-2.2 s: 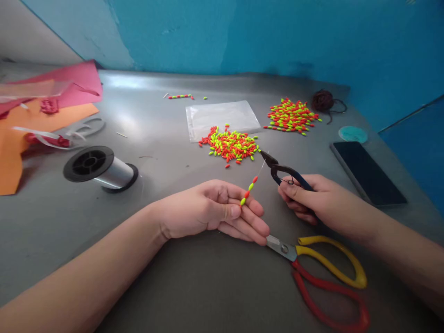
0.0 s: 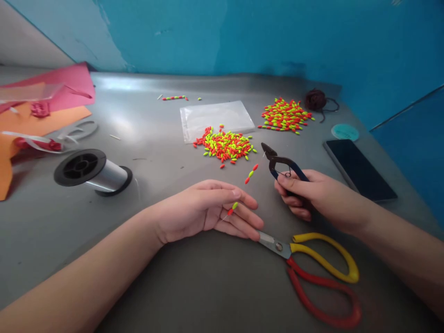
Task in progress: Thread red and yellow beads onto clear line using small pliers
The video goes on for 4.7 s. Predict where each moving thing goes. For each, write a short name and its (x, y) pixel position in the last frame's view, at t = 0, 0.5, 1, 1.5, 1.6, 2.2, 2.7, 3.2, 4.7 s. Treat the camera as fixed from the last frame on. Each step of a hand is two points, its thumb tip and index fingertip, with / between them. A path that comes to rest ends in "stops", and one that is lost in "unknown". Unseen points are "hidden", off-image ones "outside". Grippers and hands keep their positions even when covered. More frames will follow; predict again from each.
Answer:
small dark-handled pliers: (278, 161) (286, 173) (272, 169) (277, 161) (278, 160) (279, 158) (280, 156) (281, 155) (277, 161)
clear line strung with red and yellow beads: (241, 194) (246, 201) (238, 205) (234, 204) (234, 204) (235, 203) (236, 203) (237, 202) (231, 207)
left hand: (244, 193)/(257, 209) (235, 172)/(248, 187) (248, 190)/(247, 208) (242, 186)/(241, 205) (242, 186)/(241, 205) (241, 188)/(240, 206) (241, 190)/(240, 209) (242, 191)/(243, 208) (244, 188)/(246, 205)
right hand: (268, 178)/(285, 194) (278, 188)/(296, 210) (268, 183)/(292, 198) (270, 175)/(291, 194) (270, 175)/(288, 193) (271, 172)/(288, 191) (273, 170)/(288, 190) (274, 168)/(288, 188) (272, 173)/(286, 192)

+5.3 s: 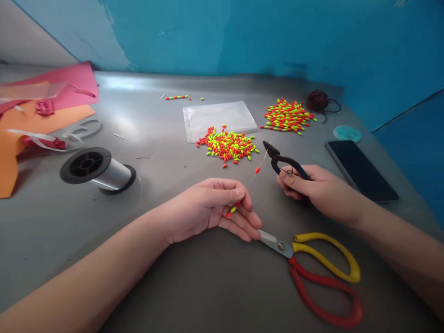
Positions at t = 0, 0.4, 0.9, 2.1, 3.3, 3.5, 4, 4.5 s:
small dark-handled pliers: (280, 159) (271, 177) (275, 165) stops
clear line strung with red and yellow beads: (234, 208) (223, 221) (230, 210) (233, 191) stops
left hand: (246, 192)/(249, 211) (246, 182)/(256, 197) (246, 187)/(248, 204) (223, 179)/(241, 160) (228, 176)/(245, 169) (220, 179)/(243, 172) (224, 180)/(242, 178) (217, 181)/(239, 172)
right hand: (274, 172)/(288, 191) (267, 190)/(276, 198) (270, 181)/(292, 194) (271, 179)/(292, 193) (270, 179)/(291, 192) stops

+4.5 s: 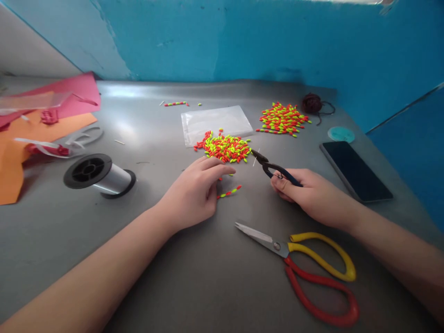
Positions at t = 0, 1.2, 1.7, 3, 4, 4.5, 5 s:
small dark-handled pliers: (271, 166) (271, 166) (271, 166) (267, 180) (262, 199) stops
single yellow bead: (231, 176) hidden hidden (221, 169) (242, 184) (241, 185) hidden
left hand: (215, 183)/(236, 175) (217, 182)/(232, 182) (221, 181)/(230, 184) (223, 166)/(218, 160) (243, 182)/(231, 180) (243, 185)/(233, 181) (246, 185)/(232, 183)
right hand: (267, 181)/(284, 194) (267, 181)/(285, 193) (267, 181)/(285, 193) (265, 190)/(280, 201) (264, 201)/(276, 211) stops

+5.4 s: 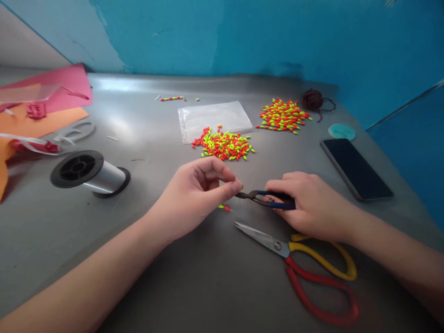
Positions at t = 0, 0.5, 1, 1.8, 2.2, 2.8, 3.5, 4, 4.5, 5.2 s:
small dark-handled pliers: (264, 197) (264, 197) (263, 197) (261, 200) (261, 199) (262, 198) (261, 199) (265, 184) (266, 190) (271, 209)
clear line strung with red and yellow beads: (223, 207) (223, 207) (223, 207) (223, 207) (223, 207) (223, 207) (223, 207) (223, 207) (222, 226) (219, 257)
single yellow bead: hidden hidden hidden hidden hidden hidden hidden (237, 184) (240, 189) (243, 205)
left hand: (245, 190)/(233, 183) (246, 193)/(234, 185) (246, 192)/(238, 178) (245, 185)/(235, 179) (245, 183)/(236, 180) (247, 184)/(236, 180) (243, 179)/(235, 170) (241, 180)/(230, 168) (252, 187)/(235, 171) (238, 180)/(249, 195)
right hand: (266, 199)/(274, 208) (266, 199)/(276, 208) (265, 201)/(274, 207) (266, 205)/(277, 210) (264, 201)/(277, 209) (264, 201)/(277, 208) (270, 205)/(274, 207) (270, 196)/(266, 189) (269, 202)/(271, 205) (270, 221)/(271, 231)

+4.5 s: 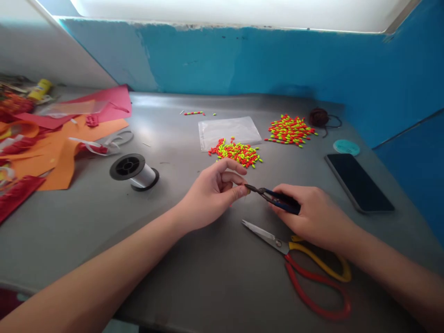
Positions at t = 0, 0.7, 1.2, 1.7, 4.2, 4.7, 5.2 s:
small dark-handled pliers: (271, 195) (274, 210) (275, 198) (274, 198) hidden (259, 180) (259, 177)
clear line strung with red and yellow beads: (233, 220) (229, 243) (232, 235) (231, 236) (227, 202) (230, 207) (230, 205)
single yellow bead: (248, 191) (250, 205) (251, 188) hidden hidden hidden hidden
left hand: (258, 189)/(245, 176) (247, 183)/(255, 196) (249, 185)/(261, 202) (251, 187)/(257, 201) (236, 178)/(235, 186) stops
right hand: (273, 206)/(275, 208) (272, 219)/(273, 230) (273, 204)/(275, 214) (271, 202)/(272, 211) unknown

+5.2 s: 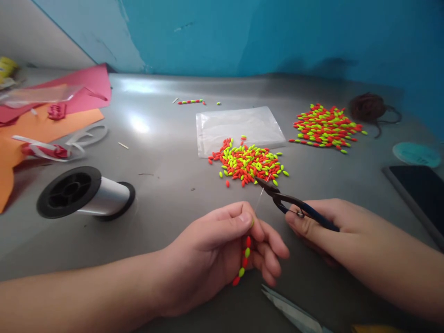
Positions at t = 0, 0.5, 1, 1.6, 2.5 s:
small dark-handled pliers: (287, 201) (288, 199) (288, 199) (290, 203) (295, 220)
clear line strung with red and yellow beads: (244, 262) (243, 260) (243, 260) (247, 261) (247, 274)
single yellow bead: hidden hidden hidden (254, 234) (258, 257)
left hand: (253, 215)/(259, 242) (256, 216)/(261, 244) (256, 217)/(261, 247) (258, 217)/(272, 242) (263, 268)/(264, 224)
right hand: (278, 214)/(296, 246) (282, 212)/(304, 249) (279, 215)/(302, 247) (280, 228)/(298, 248) (284, 244)/(300, 259)

